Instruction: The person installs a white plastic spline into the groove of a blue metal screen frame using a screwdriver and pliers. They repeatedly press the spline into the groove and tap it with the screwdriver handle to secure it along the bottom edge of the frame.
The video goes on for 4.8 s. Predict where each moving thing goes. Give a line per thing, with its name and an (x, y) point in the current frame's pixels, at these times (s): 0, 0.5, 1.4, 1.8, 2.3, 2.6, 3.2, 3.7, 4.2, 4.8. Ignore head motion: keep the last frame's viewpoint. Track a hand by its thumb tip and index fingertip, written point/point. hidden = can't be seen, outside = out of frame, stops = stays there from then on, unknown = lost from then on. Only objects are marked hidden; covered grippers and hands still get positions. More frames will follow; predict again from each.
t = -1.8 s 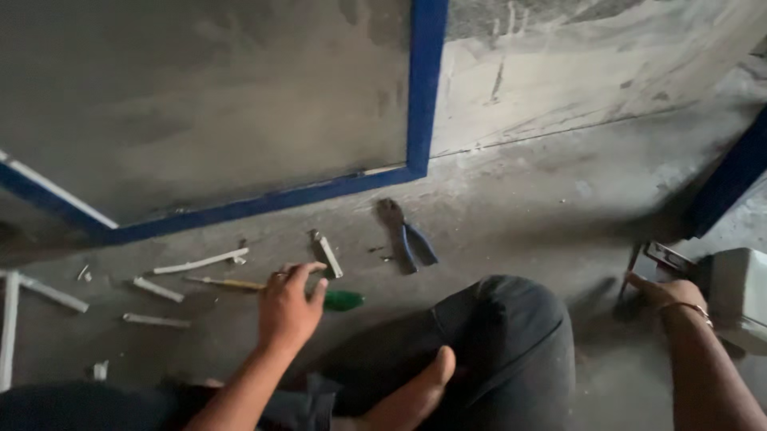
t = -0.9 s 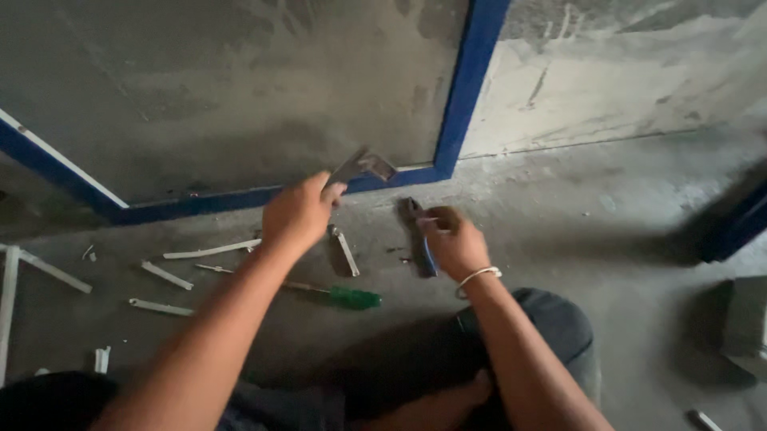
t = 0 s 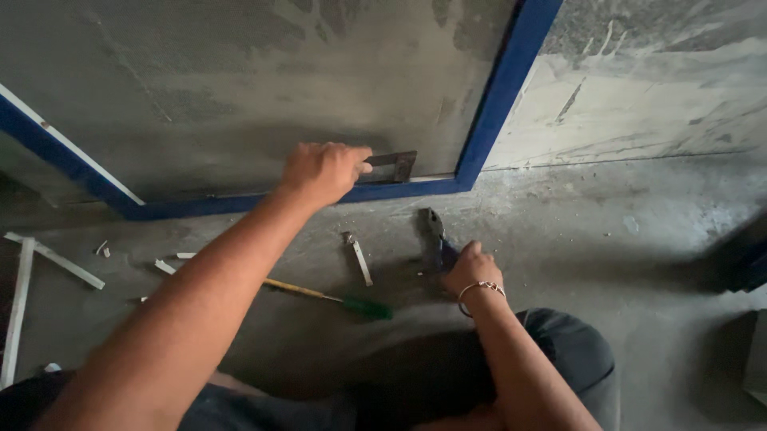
metal try square: (389, 163) (386, 163) (386, 164) (392, 165) (386, 163) (384, 163) (383, 160) (387, 158) (366, 146) (260, 160)
blue-handled pliers: (441, 242) (453, 230) (630, 120) (574, 77) (621, 128) (649, 158) (620, 53) (548, 127) (514, 162) (467, 198)
left hand: (369, 168)/(364, 156) (364, 171)/(363, 155) (362, 163)/(357, 163) (366, 162)/(368, 160) (361, 163)/(358, 156) (359, 163)/(358, 157) (358, 160)/(355, 157) (359, 156)/(358, 152) (342, 155)/(343, 146) (231, 166)/(234, 150)
right hand: (434, 279)/(474, 252) (445, 247)/(441, 256) (503, 137)/(476, 139) (555, 48)/(515, 79) (602, 90)/(560, 97) (514, 138)/(496, 125) (598, 1)/(539, 51) (566, 67)/(538, 91) (465, 197)/(459, 211) (431, 220)/(428, 239)

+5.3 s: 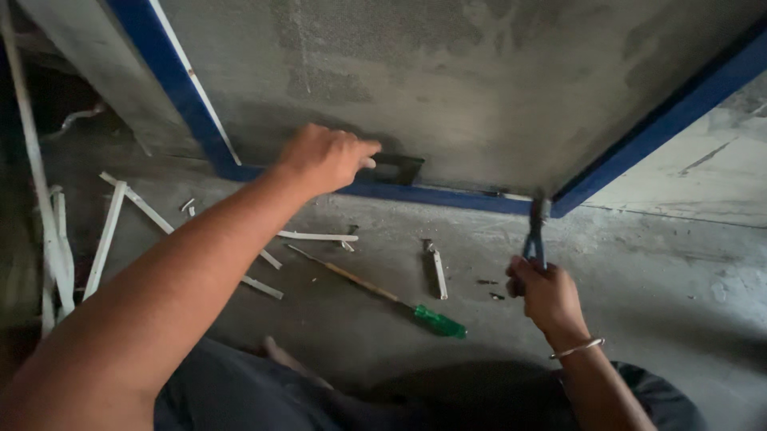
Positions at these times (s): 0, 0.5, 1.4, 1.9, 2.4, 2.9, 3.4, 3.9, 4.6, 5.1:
metal try square: (395, 166) (394, 164) (400, 166) (403, 167) (342, 112) (284, 137) (279, 153) (281, 146) (290, 146) (289, 144)
blue-handled pliers: (536, 236) (433, 194) (428, 201) (428, 202) (520, 243) (494, 230) (490, 232) (442, 231) (430, 139) outside
left hand: (372, 163)/(375, 149) (358, 156)/(371, 149) (374, 159)/(375, 156) (374, 161)/(372, 159) (328, 133)/(327, 139) (271, 150)/(247, 137) (266, 160)/(250, 142) (251, 143)/(258, 133) (264, 144)/(259, 138) (261, 145)/(264, 134)
right hand: (511, 254)/(505, 275) (423, 223)/(428, 238) (430, 189)/(433, 214) (427, 176)/(430, 210) (488, 261)/(480, 283) (474, 253)/(469, 281) (470, 254)/(465, 280) (428, 251)/(436, 282) (402, 11)/(393, 44) (359, 42)/(367, 76)

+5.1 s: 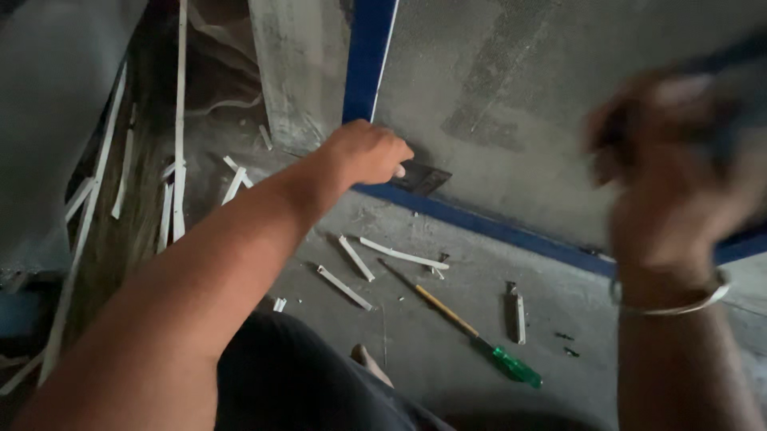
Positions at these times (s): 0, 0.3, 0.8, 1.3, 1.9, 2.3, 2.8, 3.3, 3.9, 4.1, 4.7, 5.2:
metal try square: (422, 176) (423, 171) (422, 174) (420, 174) (422, 173) (425, 171) (423, 174) (398, 148) (417, 254) (425, 266) (381, 242) (384, 243)
blue-handled pliers: (713, 84) (495, 186) (470, 209) (489, 190) (625, 97) (476, 204) (486, 242) (510, 282) (540, 307) (588, 322) stops
green-handled screwdriver: (458, 321) (458, 321) (458, 321) (458, 321) (458, 321) (458, 321) (458, 321) (458, 321) (458, 321) (458, 321) (453, 318) (663, 311)
left hand: (398, 172)/(399, 162) (395, 165)/(397, 157) (395, 168)/(402, 153) (398, 169)/(403, 154) (396, 168)/(397, 160) (400, 166)/(407, 152) (399, 169)/(403, 157) (386, 162)/(368, 154) (400, 267)/(399, 249) (407, 284)/(412, 257) (354, 254)/(359, 228) (452, 287)/(457, 252)
right hand: (634, 135)/(598, 155) (480, 208)/(477, 225) (455, 226)/(461, 241) (466, 246)/(464, 241) (564, 200)/(557, 193) (478, 225)/(479, 238) (469, 271)/(469, 296) (493, 306)/(499, 333) (546, 329)/(555, 322) (589, 343)/(603, 340) (507, 373)/(512, 350) outside

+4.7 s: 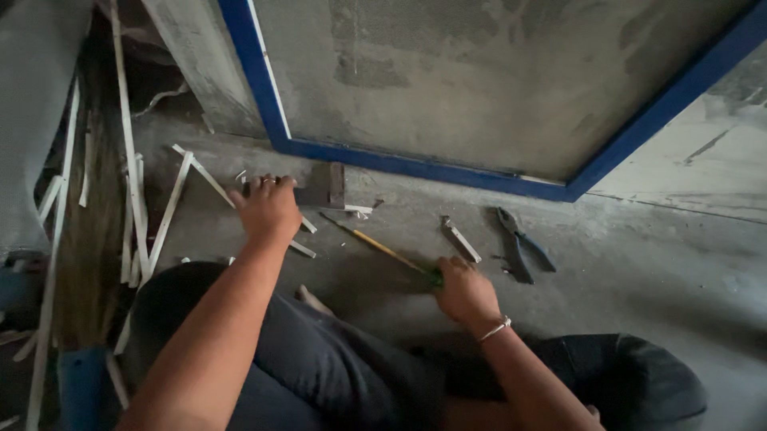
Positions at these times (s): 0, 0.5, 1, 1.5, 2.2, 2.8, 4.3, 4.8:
green-handled screwdriver: (395, 255) (530, 200) (601, 123) (591, 123) (573, 116) (587, 108) (589, 110) (567, 114)
left hand: (290, 206)/(291, 183) (375, 220)/(375, 189) (427, 166)/(428, 149) stops
right hand: (435, 288)/(440, 269) (599, 165)/(609, 153) (665, 78)/(664, 74) (657, 81)/(644, 85) (651, 78)/(623, 92) (677, 90)/(634, 107) (724, 29)/(664, 82) (648, 34)/(616, 85)

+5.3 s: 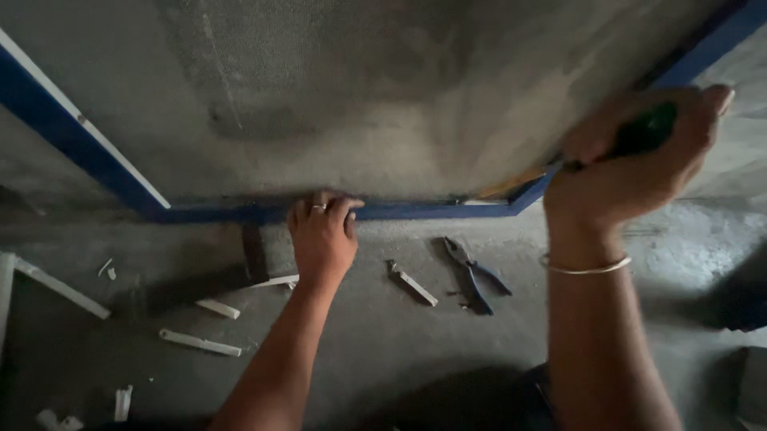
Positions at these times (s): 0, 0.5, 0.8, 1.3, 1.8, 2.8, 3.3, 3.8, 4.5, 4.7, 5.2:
green-handled screwdriver: (545, 171) (539, 161) (538, 141) (545, 160) (563, 164) (559, 164) (573, 155) (677, 191) (500, 206) (352, 170) (263, 156)
left hand: (352, 217)/(355, 205) (353, 218)/(356, 203) (353, 217)/(356, 202) (355, 221)/(358, 204) (359, 220)/(358, 204) (356, 220)/(357, 204) (437, 222)/(435, 205) (466, 207)/(460, 203) (221, 237)/(185, 222) (200, 211)/(131, 199) (197, 203)/(149, 204)
right hand: (708, 98)/(617, 136) (667, 90)/(595, 114) (695, 46)/(612, 92) (658, 59)/(629, 91) (691, 60)/(658, 100) (664, 83)/(665, 81) (671, 100)/(662, 62) outside (671, 158)/(593, 186) (497, 97)/(437, 143) (364, 82)/(327, 117)

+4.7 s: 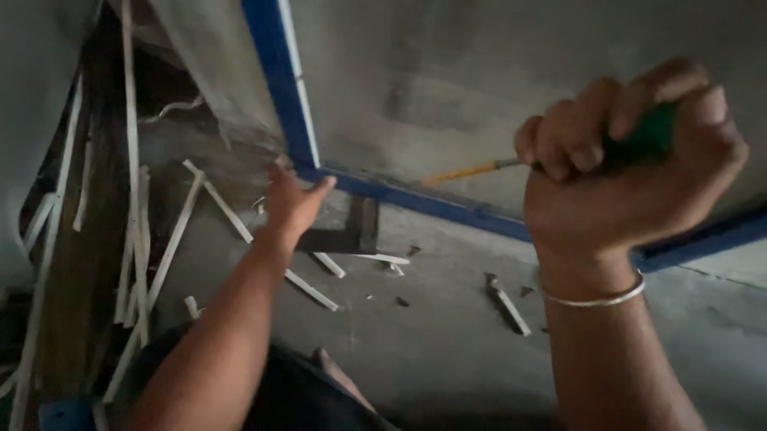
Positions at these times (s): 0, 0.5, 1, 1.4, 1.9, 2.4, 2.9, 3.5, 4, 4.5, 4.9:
green-handled screwdriver: (509, 163) (424, 132) (394, 151) (405, 150) (404, 147) (400, 147) (371, 144) (384, 143) (374, 100) (369, 118) (353, 103)
left hand: (329, 178)/(283, 153) (329, 170)/(294, 161) (330, 168)/(293, 158) (329, 167)/(292, 157) (328, 167)/(291, 159) (330, 167)/(294, 159) (340, 147)/(309, 111) (357, 170)/(339, 104) stops
right hand: (721, 115)/(616, 154) (562, 74)/(498, 107) (492, 92)/(462, 142) (540, 100)/(483, 144) (527, 96)/(477, 139) (546, 102)/(474, 123) (479, 64)/(436, 111) (497, 79)/(446, 113) outside/(431, 44) outside/(447, 57) outside/(405, 57)

